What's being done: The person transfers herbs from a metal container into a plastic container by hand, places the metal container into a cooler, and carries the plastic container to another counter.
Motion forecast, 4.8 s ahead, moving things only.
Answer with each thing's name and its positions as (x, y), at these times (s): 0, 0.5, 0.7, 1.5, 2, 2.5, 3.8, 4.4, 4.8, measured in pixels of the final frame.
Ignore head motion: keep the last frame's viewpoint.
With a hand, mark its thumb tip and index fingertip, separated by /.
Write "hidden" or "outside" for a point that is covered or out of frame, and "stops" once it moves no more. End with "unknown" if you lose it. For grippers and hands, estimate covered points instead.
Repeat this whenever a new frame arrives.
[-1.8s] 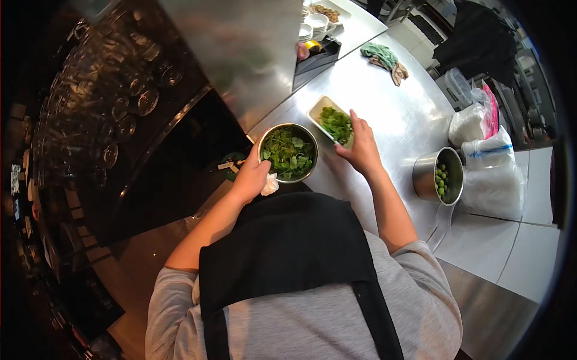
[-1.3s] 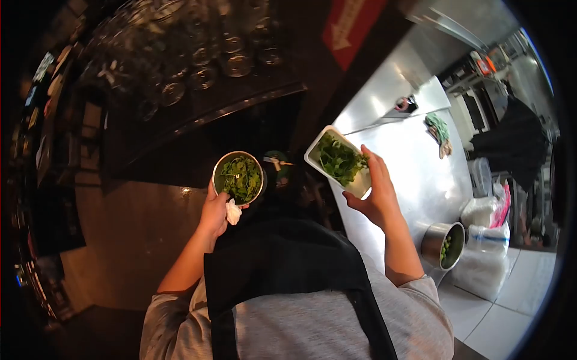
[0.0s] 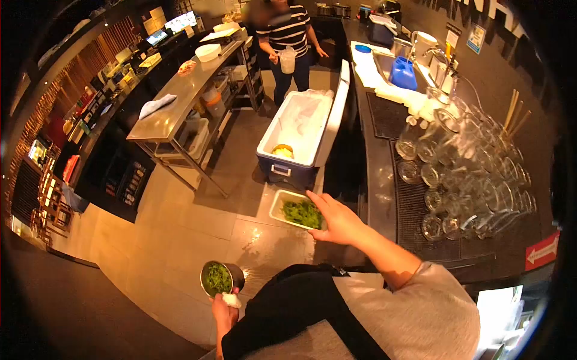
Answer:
round metal container of herbs: (221, 279) (210, 197) (223, 140) (255, 99) (275, 76) (274, 87) (281, 139) (302, 168) (301, 168)
white rectangular plastic container of herbs: (298, 211) (268, 160) (283, 126) (294, 78) (283, 52) (297, 94) (386, 100) (389, 99) (383, 94)
crumpled white tissue: (232, 300) (210, 212) (220, 157) (251, 108) (266, 84) (265, 92) hidden hidden hidden
left hand: (222, 295)/(219, 286) (204, 204)/(205, 199) (217, 146)/(217, 141) (251, 101)/(253, 101) (267, 78)/(270, 77) (267, 87)/(272, 86) (284, 132)/(290, 136) (300, 159)/(307, 160) (291, 140)/(298, 141)
right hand: (313, 233)/(311, 193) (274, 179)/(279, 147) (287, 139)/(305, 110) (296, 83)/(310, 71) (278, 60)/(295, 47) (293, 97)/(313, 90) (376, 106)/(391, 102) (382, 102)/(392, 102) (374, 99)/(386, 97)

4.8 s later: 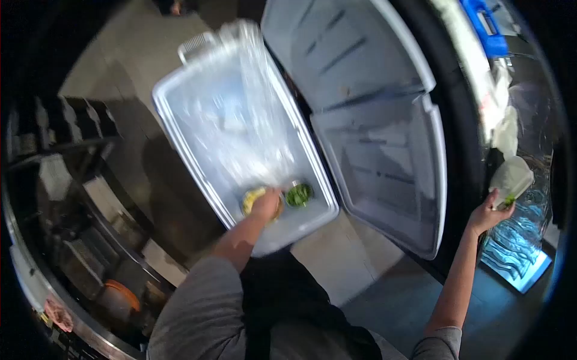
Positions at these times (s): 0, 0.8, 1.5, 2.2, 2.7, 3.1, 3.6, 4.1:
white rectangular plastic container of herbs: (510, 183) (516, 197) (343, 346) (85, 246) (67, 43) hidden hidden hidden
left hand: (273, 200)/(282, 188) (226, 293)/(225, 284) (181, 277)/(178, 272) (115, 219)/(115, 211) unknown
right hand: (496, 186)/(512, 199) (500, 203)/(518, 211) (333, 350)/(389, 341) (136, 296)/(83, 224) (65, 97)/(91, 9) unknown

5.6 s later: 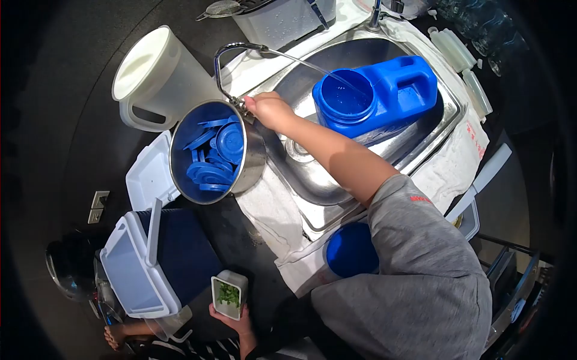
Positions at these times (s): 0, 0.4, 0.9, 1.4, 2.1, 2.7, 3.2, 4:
white rectangular plastic container of herbs: (229, 293) (229, 293) (228, 292) (228, 293) (228, 293) (356, 301) hidden hidden
clear plastic ice scoop: hidden hidden hidden hidden hidden (420, 260) (411, 239) hidden
left hand: (246, 303)/(211, 302) (244, 301)/(211, 302) (243, 303)/(212, 301) (244, 302)/(212, 301) (243, 303)/(213, 300) (349, 311)/(342, 294) (338, 286)/(318, 281) (332, 280)/(309, 274)
right hand: (241, 104)/(256, 108) (258, 110)/(258, 123) (362, 170)/(361, 163) (370, 164)/(367, 157) (355, 154)/(361, 149) (403, 293)/(402, 292) (401, 243)/(405, 247) (395, 241)/(393, 243)

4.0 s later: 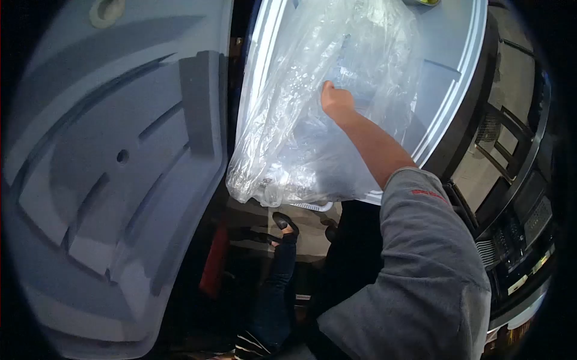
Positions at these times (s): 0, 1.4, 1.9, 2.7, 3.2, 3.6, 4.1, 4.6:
left hand: (140, 359)/(131, 354) outside outside unknown
right hand: (333, 92)/(335, 95) (407, 150)/(402, 149) unknown

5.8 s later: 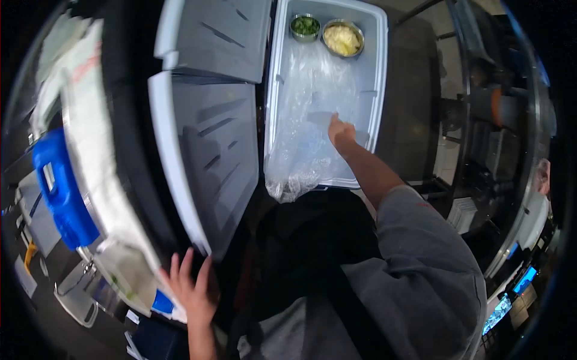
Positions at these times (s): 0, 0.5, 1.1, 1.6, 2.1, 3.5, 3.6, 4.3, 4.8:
clear plastic ice scoop: (323, 121) (319, 135) (316, 150) (311, 149) (355, 156) (38, 251) (34, 259) (199, 273) (365, 233)

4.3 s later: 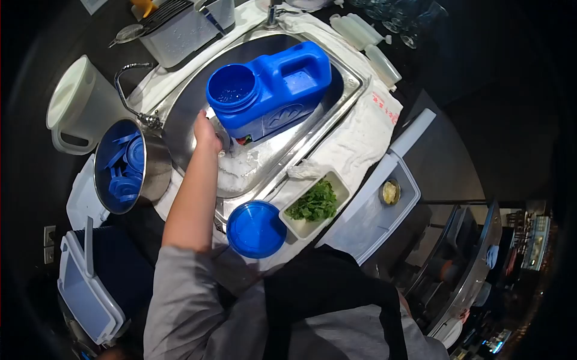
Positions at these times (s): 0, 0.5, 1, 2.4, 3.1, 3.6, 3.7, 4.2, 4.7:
clear plastic ice scoop: (368, 236) (380, 278) (377, 252) (383, 274) (376, 288) (364, 259) (367, 247) (344, 217) (344, 235)
round blue jug lid: (256, 229) (256, 229) (256, 229) (241, 86) (241, 81) (267, 100) stops
left hand: (201, 108)/(207, 111) (210, 95)/(229, 95) (220, 127)/(223, 118) (257, 103)/(242, 72) (250, 87)/(239, 60) (270, 94)/(266, 92) (290, 168)/(266, 139) (309, 247)/(290, 234) (319, 257)/(295, 242)
right hand: (386, 279)/(381, 285) (388, 288)/(383, 292) (381, 263)/(374, 267) (382, 284)/(376, 287) (374, 295)/(369, 298) (366, 269)/(368, 272) (369, 256)/(372, 256) (335, 223)/(336, 222) (335, 232)/(335, 229)

